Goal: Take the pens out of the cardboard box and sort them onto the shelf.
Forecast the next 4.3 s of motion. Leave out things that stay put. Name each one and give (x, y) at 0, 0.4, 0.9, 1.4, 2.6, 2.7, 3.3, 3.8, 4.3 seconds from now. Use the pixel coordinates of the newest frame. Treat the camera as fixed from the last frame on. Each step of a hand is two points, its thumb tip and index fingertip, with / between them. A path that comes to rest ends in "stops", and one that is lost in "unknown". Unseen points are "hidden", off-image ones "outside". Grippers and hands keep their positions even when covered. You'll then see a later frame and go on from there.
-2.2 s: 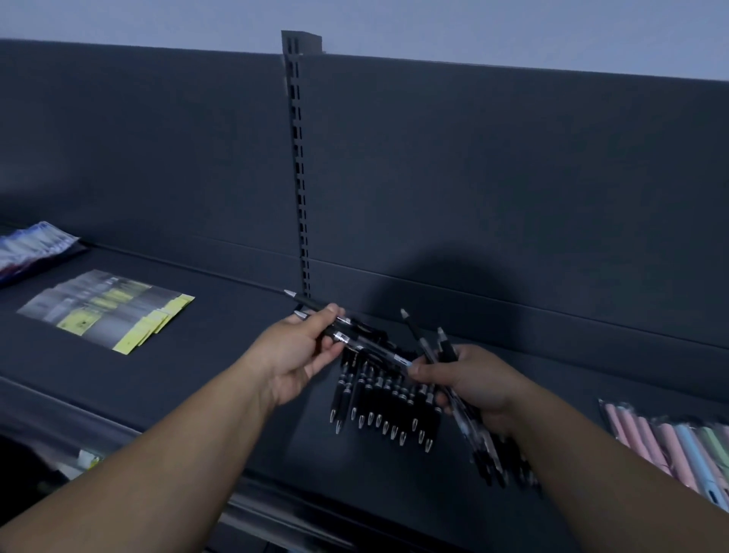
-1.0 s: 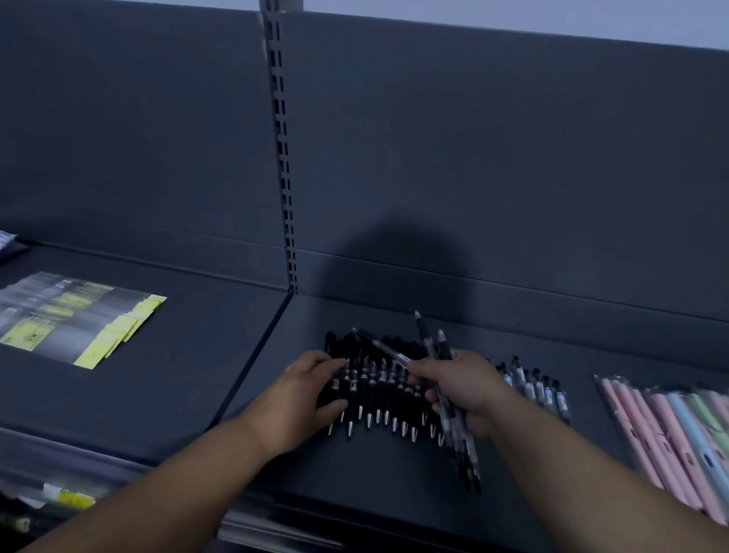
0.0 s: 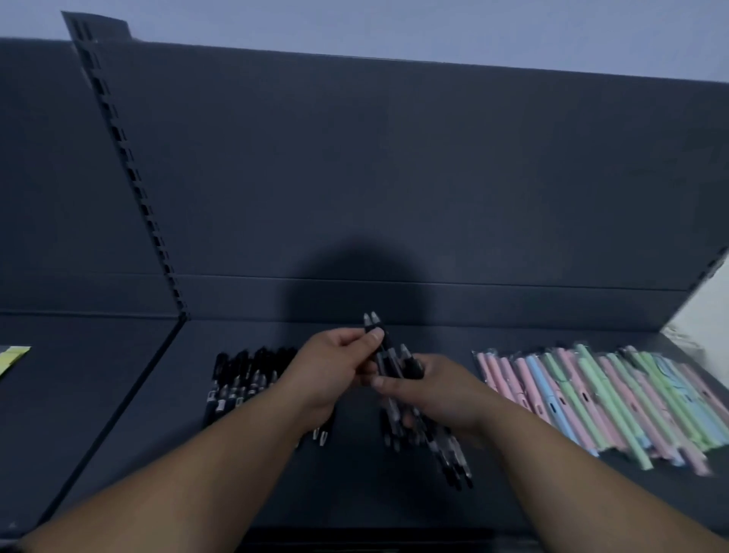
bunch of clear black gel pens: (433, 424) (505, 413) (488, 408) (468, 399) (434, 368) (432, 369) (446, 379) (426, 396) (423, 391)
clear black gel pen: (383, 356) (396, 309) (404, 400) (401, 394) hidden hidden hidden hidden hidden
left hand: (383, 330)/(393, 343) (376, 282)/(382, 286) (409, 427)/(418, 403) (409, 412)/(411, 400) (438, 391)/(439, 387) (441, 397)/(440, 391) (419, 369)/(443, 349) (408, 392)/(392, 350) (423, 414)/(412, 366)
right hand: (371, 381)/(376, 390) (441, 362)/(455, 371) (447, 361)/(452, 368) (443, 348)/(434, 349) (440, 313)/(425, 329) (439, 314)/(424, 326) (441, 390)/(459, 409) (439, 398)/(466, 393) (431, 397)/(450, 362)

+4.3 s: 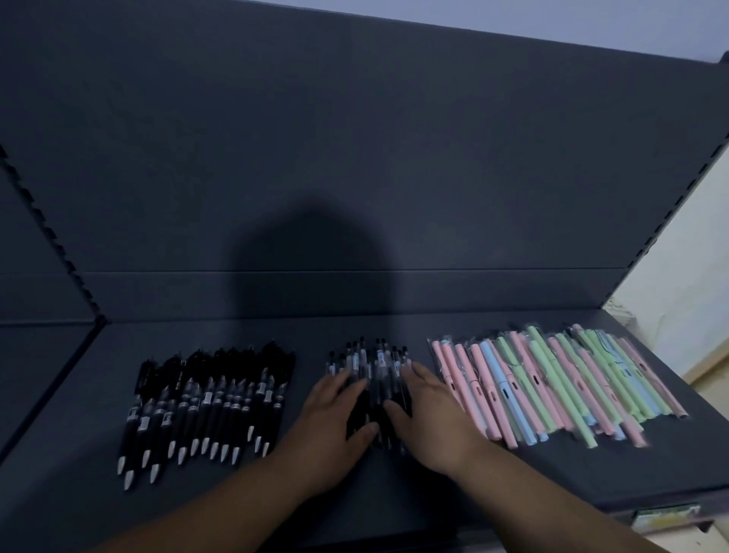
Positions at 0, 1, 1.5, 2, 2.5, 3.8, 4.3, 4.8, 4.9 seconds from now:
bunch of clear black gel pens: (376, 388) (362, 399) hidden hidden hidden hidden hidden hidden hidden
left hand: (375, 412)/(364, 362) (316, 467)/(312, 408) outside unknown
right hand: (384, 393)/(405, 354) (368, 426)/(365, 404) outside unknown

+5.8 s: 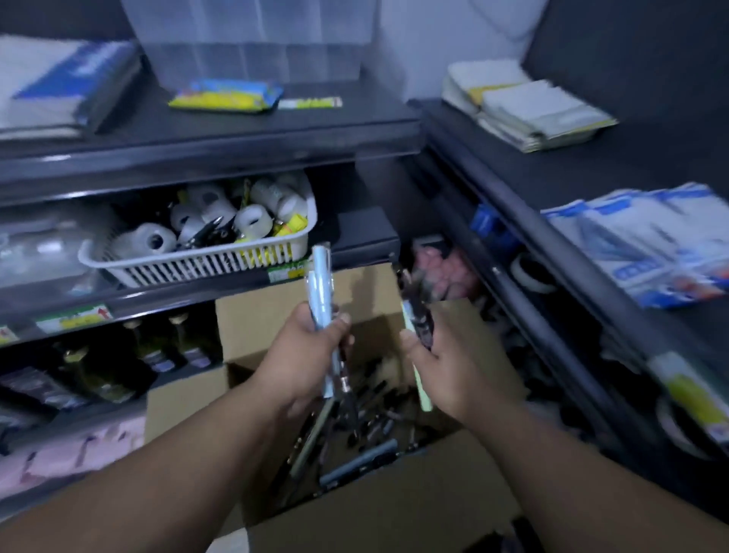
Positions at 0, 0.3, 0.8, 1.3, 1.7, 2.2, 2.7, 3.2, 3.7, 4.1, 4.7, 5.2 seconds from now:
bunch of light blue pens: (322, 308) (442, 329) outside hidden hidden hidden hidden hidden hidden hidden hidden hidden
pastel green pen: (416, 356) (536, 485) hidden hidden hidden hidden hidden hidden hidden hidden hidden hidden
black retractable pen: (345, 393) (482, 467) hidden hidden hidden hidden hidden hidden hidden hidden hidden hidden
black retractable pen: (410, 306) (568, 369) hidden hidden hidden hidden hidden hidden hidden hidden hidden hidden
black retractable pen: (425, 325) (593, 399) hidden hidden hidden hidden hidden hidden hidden hidden hidden hidden
left hand: (345, 314)/(339, 313) (486, 337)/(481, 340) unknown
right hand: (402, 327)/(402, 322) (493, 403)/(496, 400) unknown

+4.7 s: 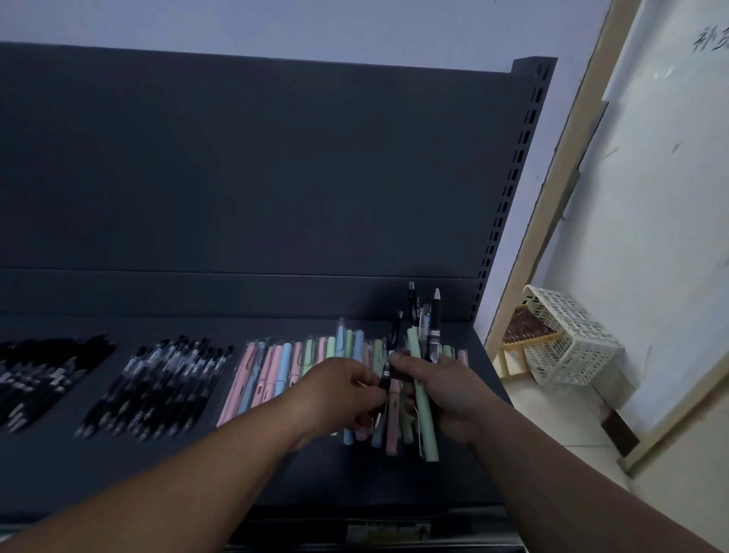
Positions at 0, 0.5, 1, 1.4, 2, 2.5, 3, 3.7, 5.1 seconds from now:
pastel green pen: (423, 396) (311, 402) (102, 385) (46, 394) (40, 400) (38, 393) (30, 398) (36, 386) (82, 380)
black retractable pen: (390, 363) (258, 385) outside outside outside hidden hidden hidden hidden
black retractable pen: (413, 322) (290, 325) (91, 331) (26, 338) (22, 351) (12, 367) hidden hidden hidden
black retractable pen: (435, 335) (315, 334) (124, 336) (76, 340) (73, 348) (71, 344) (32, 340) outside outside
clear black gel pen: (425, 335) (303, 340) (101, 341) (49, 342) (45, 345) (37, 345) (10, 355) (19, 344) outside
left hand: (382, 392)/(385, 395) (266, 350)/(276, 363) outside outside/(11, 326) outside/(5, 339) (18, 358)/(19, 347) (13, 308)/(44, 281) outside outside/(7, 323)
right hand: (386, 359)/(389, 362) (263, 374)/(272, 373) (77, 360)/(83, 360) (20, 359)/(33, 364) (11, 365)/(27, 372) (18, 361)/(22, 364) outside/(5, 371) (2, 357)/(8, 362) (52, 334)/(52, 357)

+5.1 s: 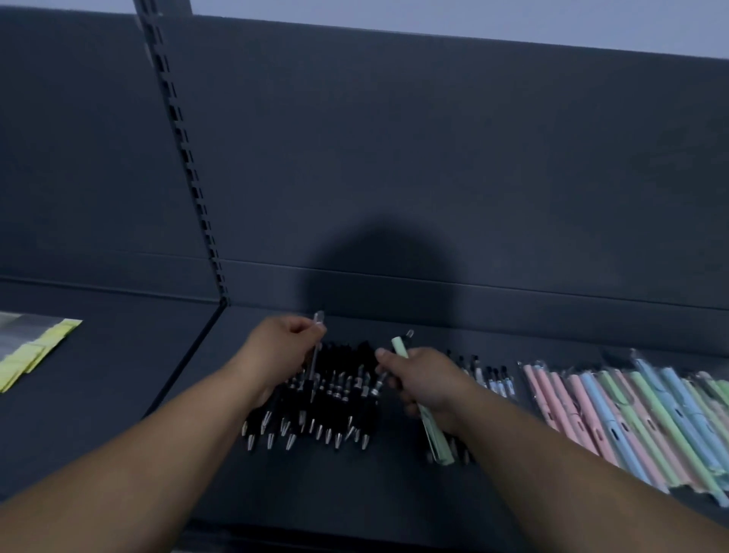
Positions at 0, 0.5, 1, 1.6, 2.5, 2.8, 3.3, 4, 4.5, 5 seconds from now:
pastel green pen: (423, 401) (411, 391) (559, 389) (612, 375) outside outside hidden hidden hidden hidden
clear black gel pen: (314, 351) (307, 362) (428, 389) (453, 403) hidden hidden hidden hidden hidden hidden
left hand: (324, 321)/(328, 331) (314, 335)/(319, 343) (434, 368)/(426, 355) (468, 379)/(450, 353) outside/(647, 390) outside/(640, 390) outside unknown
right hand: (377, 347)/(379, 372) (372, 331)/(381, 360) (568, 321)/(544, 354) (625, 348)/(625, 365) outside (726, 415)/outside outside outside outside outside

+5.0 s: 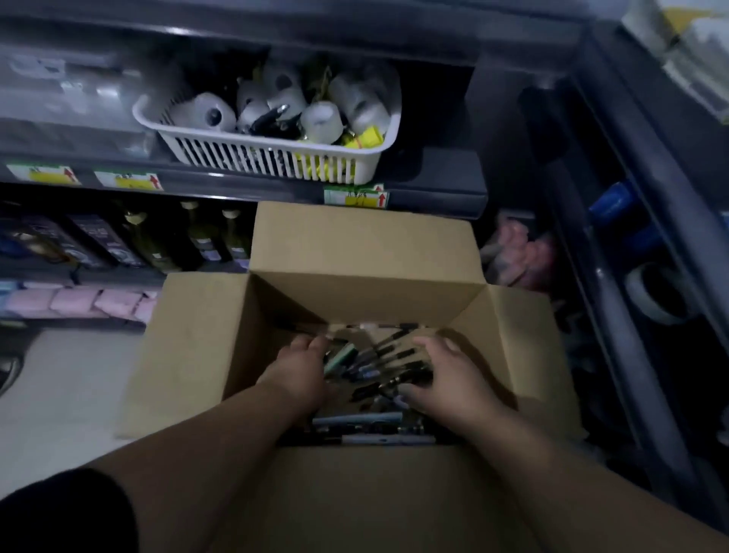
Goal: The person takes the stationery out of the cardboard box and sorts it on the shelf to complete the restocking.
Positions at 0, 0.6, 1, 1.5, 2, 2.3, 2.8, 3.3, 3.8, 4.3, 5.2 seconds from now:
pastel green pen: (338, 359) (338, 359) (341, 349) (352, 360) (353, 310) (407, 265) outside hidden hidden hidden hidden
bunch of black pens: (390, 380) (390, 380) (378, 361) (386, 361) (400, 319) (505, 333) outside hidden hidden hidden hidden
left hand: (340, 387)/(326, 333) (346, 392)/(340, 334) (340, 372)/(320, 336) (333, 368)/(329, 355) (357, 327)/(349, 322) (433, 291)/(449, 279) outside unknown
right hand: (396, 382)/(410, 335) (388, 426)/(372, 340) (398, 381)/(383, 321) (393, 368)/(384, 348) (383, 327)/(384, 331) (472, 304)/(482, 319) outside unknown

